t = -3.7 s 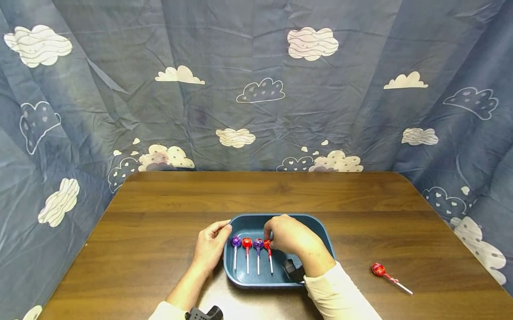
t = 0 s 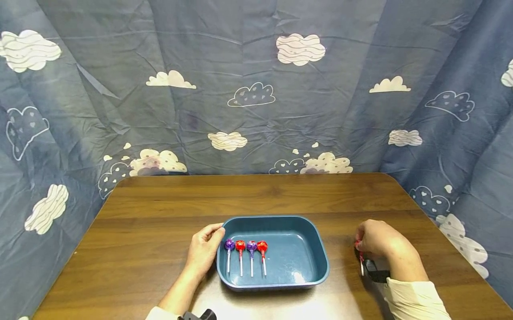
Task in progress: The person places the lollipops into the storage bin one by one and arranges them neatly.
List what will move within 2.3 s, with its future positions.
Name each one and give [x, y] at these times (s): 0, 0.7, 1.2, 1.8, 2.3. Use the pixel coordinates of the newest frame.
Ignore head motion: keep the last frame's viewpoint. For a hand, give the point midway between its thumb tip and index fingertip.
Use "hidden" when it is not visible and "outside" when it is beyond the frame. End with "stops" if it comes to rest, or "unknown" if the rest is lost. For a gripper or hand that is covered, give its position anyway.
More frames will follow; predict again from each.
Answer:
red lollipop with white stick: [349, 245] [316, 218] [280, 214] [270, 245] [273, 252]

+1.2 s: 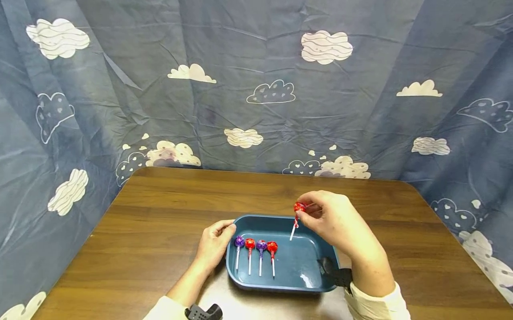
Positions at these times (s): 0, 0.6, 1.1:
red lollipop with white stick: [297, 219] [282, 249] [285, 256]
right hand: [304, 211] [291, 238] [293, 245]

